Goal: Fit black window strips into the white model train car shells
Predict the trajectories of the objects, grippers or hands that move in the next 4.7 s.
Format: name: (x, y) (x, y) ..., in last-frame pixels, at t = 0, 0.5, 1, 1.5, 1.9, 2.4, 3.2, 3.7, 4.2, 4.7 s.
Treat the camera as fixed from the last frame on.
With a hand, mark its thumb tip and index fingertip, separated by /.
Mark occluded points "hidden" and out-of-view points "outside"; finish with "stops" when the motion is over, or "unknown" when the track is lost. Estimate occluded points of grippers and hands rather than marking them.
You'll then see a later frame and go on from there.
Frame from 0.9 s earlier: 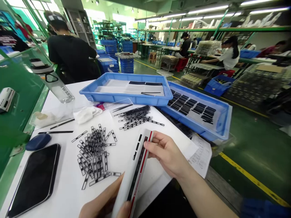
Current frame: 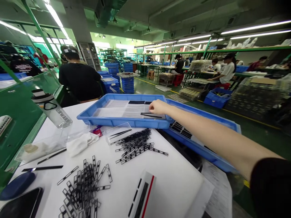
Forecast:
long black window strip: (149, 113) (150, 113) (144, 186) outside outside outside outside outside outside outside
right hand: (146, 112)/(148, 111) (146, 112)/(146, 110) (155, 172)/(149, 174) outside outside/(159, 174) outside outside/(133, 205) outside outside/(142, 189) outside

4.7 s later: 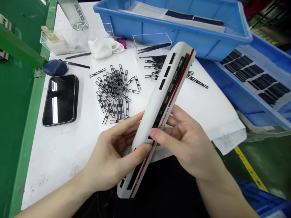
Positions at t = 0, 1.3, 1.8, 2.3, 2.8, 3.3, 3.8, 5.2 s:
white train car shell with red stripe: (156, 120) (157, 121) (154, 130) (153, 129) (152, 134) (155, 132) (149, 126) (155, 119)
long black window strip: (169, 97) (173, 94) (174, 100) (168, 99) (171, 101) (175, 105) (235, 91) (164, 95)
left hand: (153, 146)/(152, 112) (152, 147)/(149, 112) (153, 149)/(147, 112) (153, 151)/(149, 112) (152, 147)/(145, 112) (153, 151)/(152, 115) (149, 143)/(146, 111) (150, 139)/(147, 112)
right hand: (149, 132)/(149, 107) (152, 130)/(152, 110) (160, 110)/(159, 101) (191, 75)/(184, 67) (172, 84)/(195, 30) (177, 93)/(204, 50) unknown

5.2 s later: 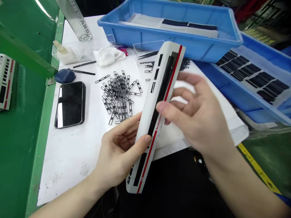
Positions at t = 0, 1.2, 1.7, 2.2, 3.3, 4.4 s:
white train car shell with red stripe: (156, 116) (151, 134) (153, 136) (162, 136) (170, 208) (150, 160)
long black window strip: (162, 96) (163, 104) (168, 104) (178, 106) (170, 208) (143, 149)
left hand: (152, 134)/(149, 111) (149, 140)/(144, 115) (150, 139)/(144, 115) (154, 142)/(149, 118) (149, 163)/(155, 132) (143, 114)/(128, 95)
right hand: (154, 106)/(169, 76) (161, 96)/(161, 89) (181, 56)/(177, 65) (199, 49)/(191, 66) (164, 194)/(162, 203) (152, 179)/(166, 187)

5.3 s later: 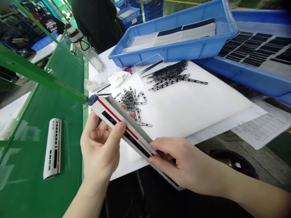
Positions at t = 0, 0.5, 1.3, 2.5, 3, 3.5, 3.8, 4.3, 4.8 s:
white train car shell with red stripe: (135, 140) (140, 151) (148, 171) (154, 178) (171, 205) (186, 204) (186, 205) (184, 203) (186, 200)
long black window strip: (123, 131) (128, 140) (143, 163) (151, 167) (172, 205) (188, 208) (188, 209) (187, 202) (188, 197)
left hand: (126, 120)/(115, 104) (127, 128)/(108, 107) (146, 159)/(112, 114) (137, 151)/(129, 116) (164, 171)/(163, 131) (181, 185)/(176, 143) (180, 186)/(176, 145) (183, 183)/(173, 148) (181, 176)/(174, 146)
right hand: (151, 160)/(155, 167) (152, 174)/(156, 174) (160, 193)/(164, 199) (165, 200)/(167, 207) (181, 162)/(154, 161) (185, 171)/(184, 178) (187, 172)/(180, 174) (188, 172)/(177, 166) (191, 171)/(184, 167)

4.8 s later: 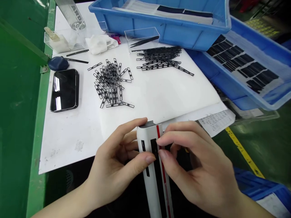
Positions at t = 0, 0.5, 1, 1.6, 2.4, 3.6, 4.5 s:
white train car shell with red stripe: (156, 176) (156, 176) (159, 176) (157, 175) (157, 172) (133, 143) (143, 152)
long black window strip: (158, 173) (158, 173) (162, 177) (160, 174) (161, 170) (126, 127) (154, 147)
left hand: (155, 154)/(153, 122) (153, 153)/(154, 120) (156, 157)/(154, 121) (154, 156)/(152, 122) (154, 152)/(155, 121) (115, 97)/(102, 73) (155, 154)/(138, 109)
right hand: (164, 150)/(160, 144) (159, 154)/(161, 146) (148, 149)/(156, 135) (150, 146)/(152, 137) (165, 135)/(159, 129) (140, 165)/(145, 176) (144, 130)/(157, 121)

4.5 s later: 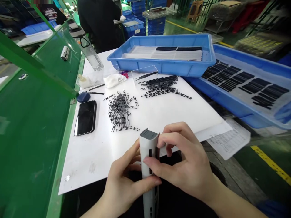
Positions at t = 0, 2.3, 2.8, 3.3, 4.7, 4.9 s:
white train car shell with red stripe: (150, 176) (11, 169) (11, 169) (11, 169) (11, 169) hidden
white train car shell with red stripe: hidden hidden hidden (138, 148) (156, 127) (155, 124)
short black window frame strip: (133, 128) (133, 128) (130, 129) (195, 111) (159, 139) (163, 132)

